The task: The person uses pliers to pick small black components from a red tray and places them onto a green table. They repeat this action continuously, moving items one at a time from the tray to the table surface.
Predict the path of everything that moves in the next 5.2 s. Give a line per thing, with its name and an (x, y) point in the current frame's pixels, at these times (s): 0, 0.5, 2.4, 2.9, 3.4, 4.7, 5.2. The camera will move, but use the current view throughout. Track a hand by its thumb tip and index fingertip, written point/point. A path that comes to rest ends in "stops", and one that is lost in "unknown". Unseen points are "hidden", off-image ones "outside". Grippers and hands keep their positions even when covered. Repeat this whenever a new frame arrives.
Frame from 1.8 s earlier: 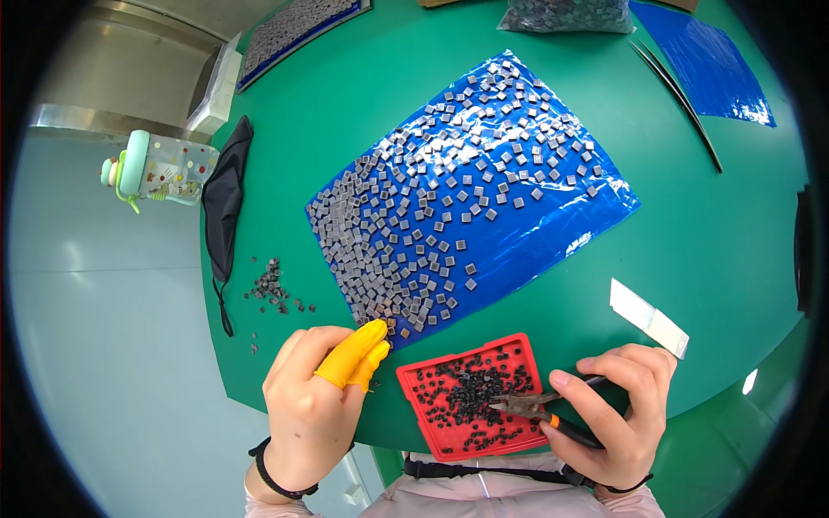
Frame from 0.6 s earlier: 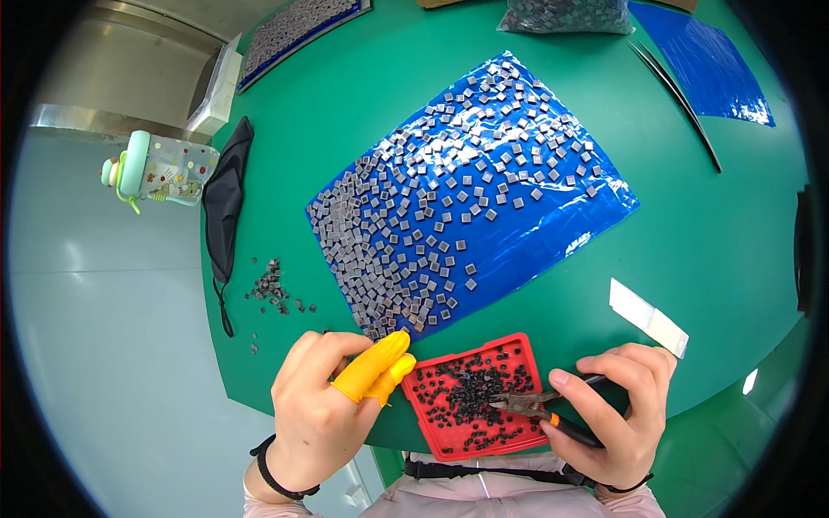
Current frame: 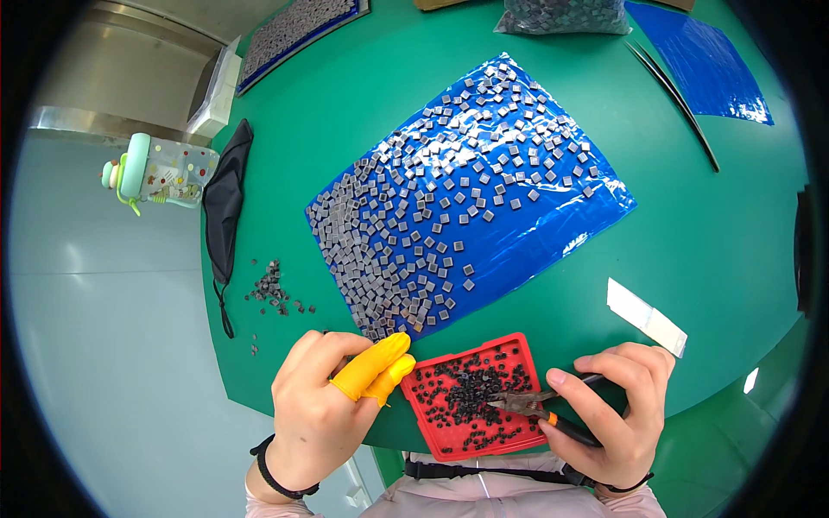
left hand: (390, 371)/(383, 350) (392, 370)/(383, 345) (388, 366)/(381, 341) (388, 365)/(380, 340) (378, 360)/(378, 336) (378, 351)/(373, 322) (376, 355)/(372, 326)

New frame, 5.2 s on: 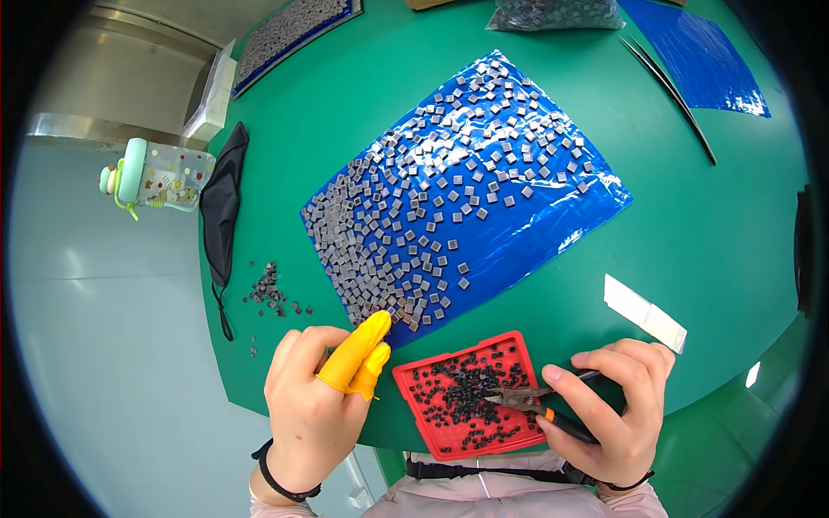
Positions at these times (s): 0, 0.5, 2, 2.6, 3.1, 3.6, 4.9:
black and orange pliers: (544, 401) hidden (550, 399) (556, 394) (561, 390) (530, 429) (511, 450)
left hand: (373, 355)/(369, 326) (372, 351)/(367, 323) (349, 361)/(340, 336) (319, 344)/(318, 323) (328, 409)/(319, 389) (426, 440)/(431, 422) (422, 440)/(421, 403)

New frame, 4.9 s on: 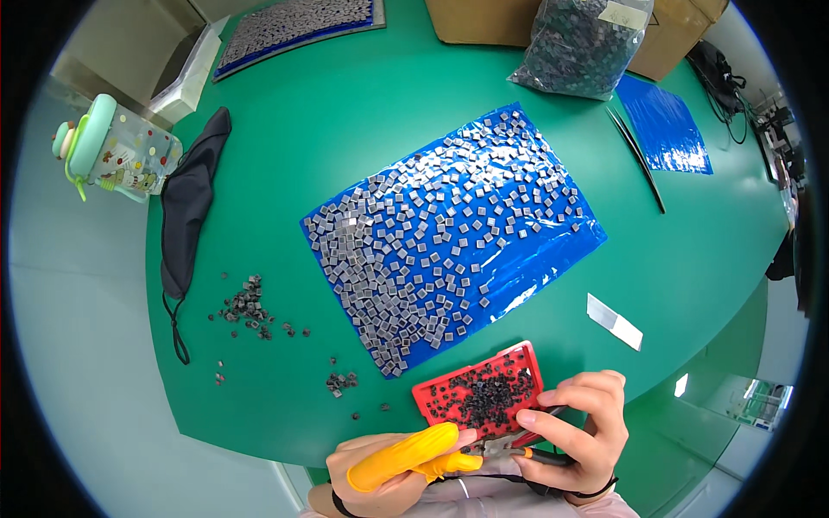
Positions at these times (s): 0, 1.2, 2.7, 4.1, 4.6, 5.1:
black and orange pliers: (525, 444) (530, 456) (521, 460) (553, 443) (549, 408) (546, 413)
small dark square component: (477, 452) (473, 466) (461, 470) (470, 463) (395, 372) hidden
left hand: (436, 454)/(430, 419) (463, 466)/(442, 454) (447, 459)/(439, 444) (464, 464)/(466, 440) (357, 407)/(373, 379) (356, 386)/(381, 350)
right hand: (511, 457)/(521, 420) (507, 471)/(521, 434) (501, 470)/(515, 437) (533, 454)/(551, 417) (545, 426)/(557, 383) (545, 433)/(559, 387)

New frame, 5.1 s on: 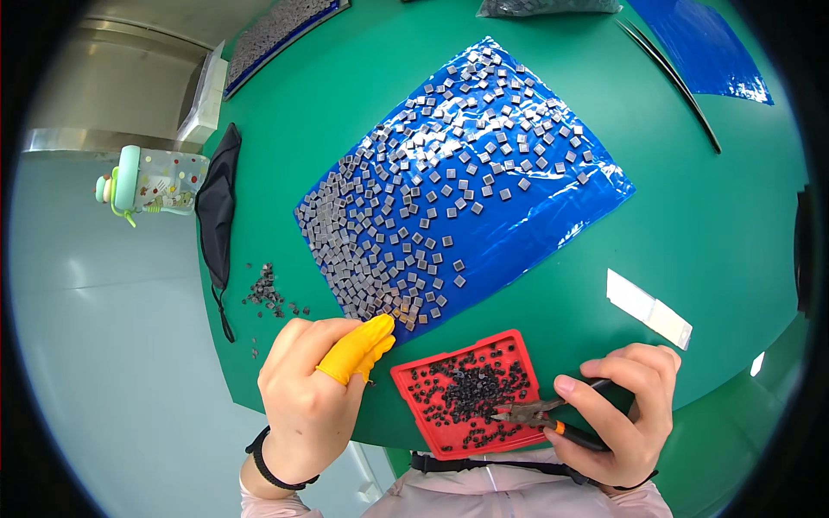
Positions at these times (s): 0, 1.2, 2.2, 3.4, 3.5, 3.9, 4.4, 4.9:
black and orange pliers: (554, 416) (563, 407) (576, 415) (524, 460) (524, 459) (510, 468) (516, 465) (516, 463)
small dark square component: hidden hidden hidden (459, 456) (461, 455) (442, 466) (450, 464) (446, 460)
left hand: (352, 362)/(366, 329) (318, 351)/(313, 331) (332, 391)/(325, 373) (444, 445)/(441, 424) (447, 445)/(445, 424) (434, 462)/(457, 436) (422, 453)/(422, 446) (417, 435)/(438, 417)
right hand: (556, 437)/(566, 389) (562, 430)/(572, 382) (562, 433)/(574, 386) (504, 469)/(524, 430) (503, 470)/(524, 431) (489, 479)/(508, 440) (489, 477)/(515, 435) (494, 473)/(513, 436)

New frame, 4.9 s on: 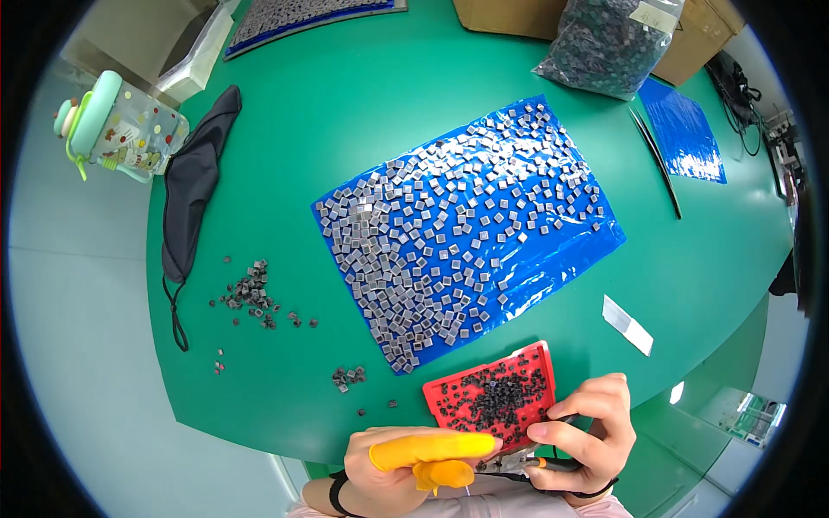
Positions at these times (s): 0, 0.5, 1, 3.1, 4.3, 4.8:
black and orange pliers: (536, 457) (537, 460) (539, 460) (537, 423) (536, 421) (542, 417)
left hand: (448, 448)/(460, 429) (460, 455)/(459, 449) (470, 459)/(466, 449) (359, 403)/(376, 370) (371, 398)/(380, 370) (349, 412)/(349, 389)
right hand: (512, 472)/(533, 434) (515, 474)/(531, 437) (518, 477)/(537, 435) (536, 438)/(544, 400) (536, 437)/(545, 397) (540, 437)/(550, 395)

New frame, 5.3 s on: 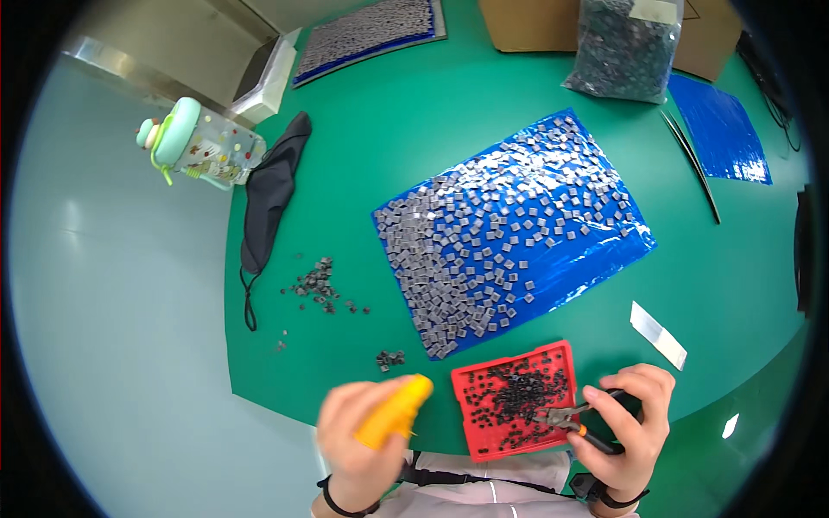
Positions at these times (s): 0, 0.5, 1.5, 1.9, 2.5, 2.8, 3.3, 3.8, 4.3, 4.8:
black and orange pliers: (580, 420) (575, 428) (563, 447) (553, 457) (553, 458) (557, 460) (550, 465) (553, 466) (574, 422) (573, 417)
small dark square component: hidden (384, 361) (493, 446) (496, 458) (499, 459) (504, 462) (494, 469) (502, 474) (466, 468) hidden
left hand: (397, 410)/(406, 382) (361, 377)/(361, 358) (478, 455)/(478, 428) (482, 458)/(473, 433) (479, 458)/(477, 429) (493, 458)/(497, 434) (482, 466)/(488, 456) (476, 468)/(475, 455) (454, 449)/(453, 439) (398, 386)/(409, 363)

